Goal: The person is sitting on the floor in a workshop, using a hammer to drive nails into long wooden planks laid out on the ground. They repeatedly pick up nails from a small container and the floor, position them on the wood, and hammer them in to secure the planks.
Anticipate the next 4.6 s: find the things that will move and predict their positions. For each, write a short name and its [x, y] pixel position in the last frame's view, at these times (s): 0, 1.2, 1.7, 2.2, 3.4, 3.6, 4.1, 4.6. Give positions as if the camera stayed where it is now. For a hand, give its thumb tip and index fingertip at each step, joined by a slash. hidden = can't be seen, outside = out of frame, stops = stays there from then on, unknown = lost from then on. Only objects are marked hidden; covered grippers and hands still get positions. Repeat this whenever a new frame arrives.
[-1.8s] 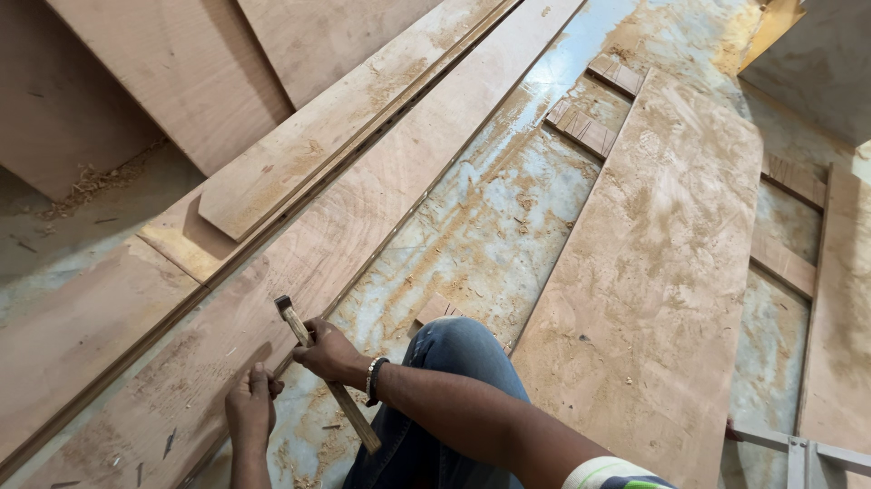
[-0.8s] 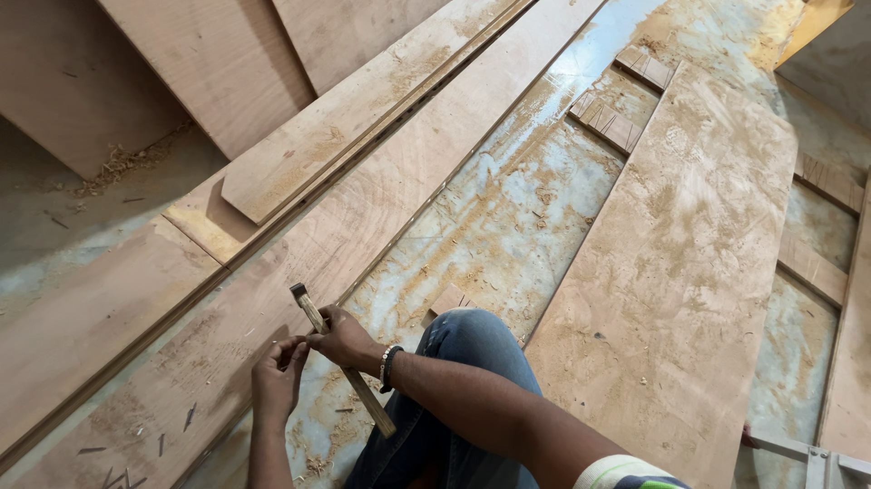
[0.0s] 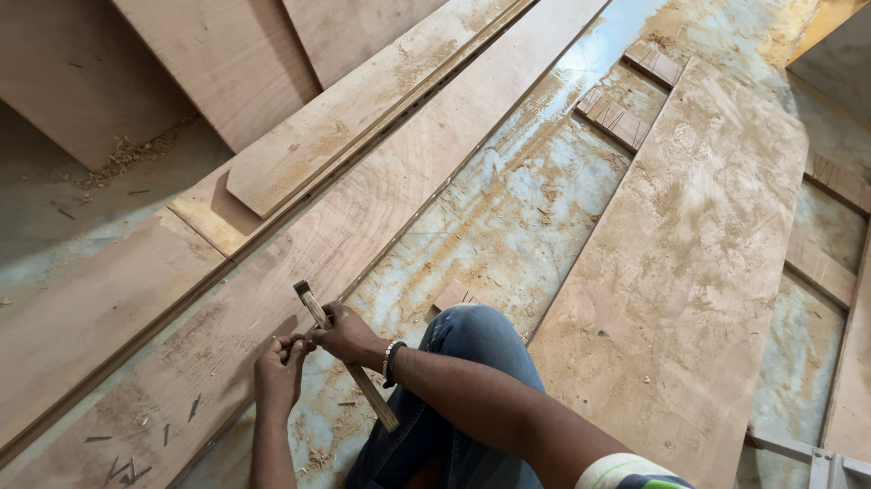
wooden-handled hammer: [346, 355] [359, 326] [362, 331] [338, 382] [327, 468] [374, 410] [373, 395] [373, 381]
left hand: [302, 340]/[304, 340] [255, 344]/[255, 340] [250, 342]/[253, 341] [260, 343]/[263, 337] [358, 342]/[360, 348] [395, 322]/[394, 328] [419, 295]/[412, 299] [435, 184]/[430, 181]
right hand: [311, 335]/[321, 315] [322, 308]/[324, 305] [318, 305]/[318, 310] [300, 361]/[298, 362] [489, 181]/[483, 184] [505, 157]/[495, 158] [504, 147]/[487, 153] [480, 156]/[489, 143]

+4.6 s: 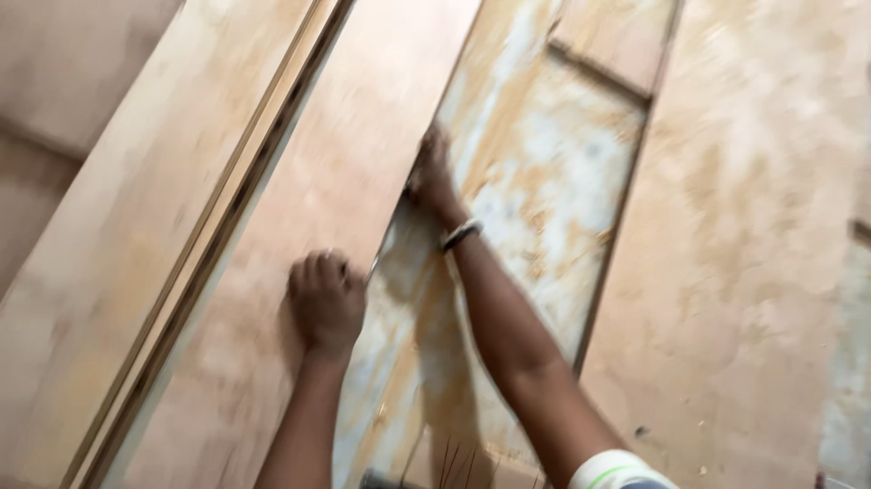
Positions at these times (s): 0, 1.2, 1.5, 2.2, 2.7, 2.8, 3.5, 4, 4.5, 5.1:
left hand: [353, 269]/[343, 268] [301, 305]/[293, 306] outside outside outside outside outside outside outside outside
right hand: [416, 142]/[426, 113] [454, 184]/[437, 174] [424, 367]/[407, 354] outside outside outside outside outside outside outside

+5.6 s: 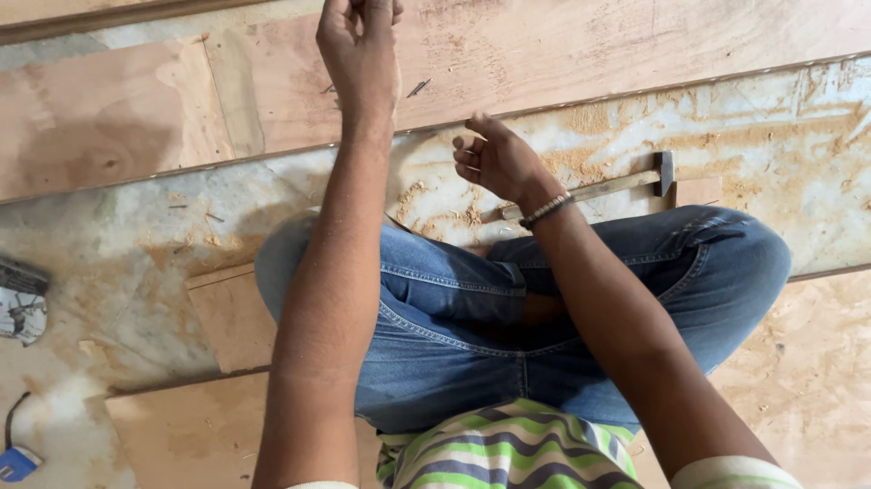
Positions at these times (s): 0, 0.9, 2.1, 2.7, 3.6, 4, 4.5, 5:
left hand: outside/[388, 6] outside [479, 35]/[474, 34] [482, 50]/[477, 46] [477, 62]/[472, 58] [473, 69]/[468, 65] stops
right hand: [480, 113]/[471, 123] [661, 41]/[648, 50] [730, 26]/[720, 30] [696, 43]/[688, 38] [728, 52]/[742, 35] [719, 43]/[730, 33] [768, 49]/[768, 30] [795, 46]/[807, 20]

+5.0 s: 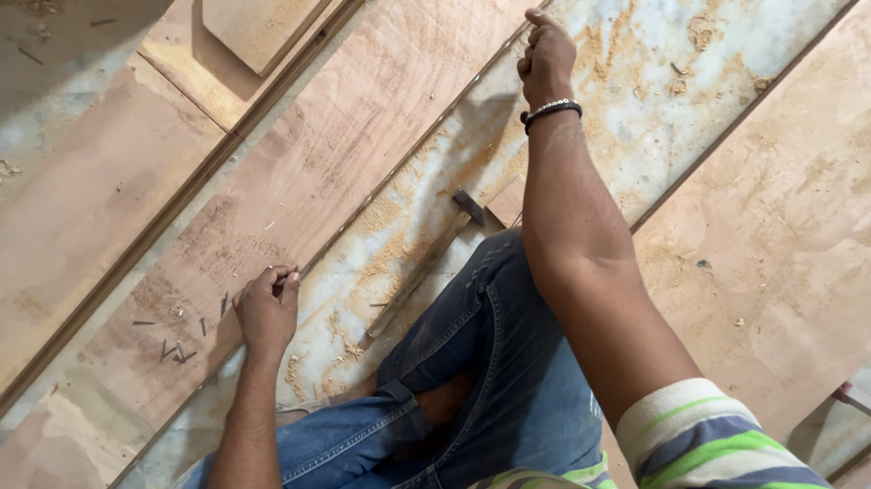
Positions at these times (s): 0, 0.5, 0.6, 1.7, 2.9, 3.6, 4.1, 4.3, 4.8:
left hand: [297, 277]/[293, 273] [295, 276]/[291, 273] [294, 275]/[291, 272] [316, 252]/[314, 250] [312, 264]/[308, 259] [315, 257]/[312, 253] [315, 258]/[312, 254] [314, 257]/[311, 253] [310, 250]/[311, 250]
right hand: [537, 39]/[530, 11] [534, 41]/[534, 20] [533, 40]/[531, 21] [481, 54]/[510, 82] [565, 7]/[547, 26] [582, 18]/[548, 43] [581, 3]/[550, 32] outside/[562, 21] [497, 37]/[504, 66]

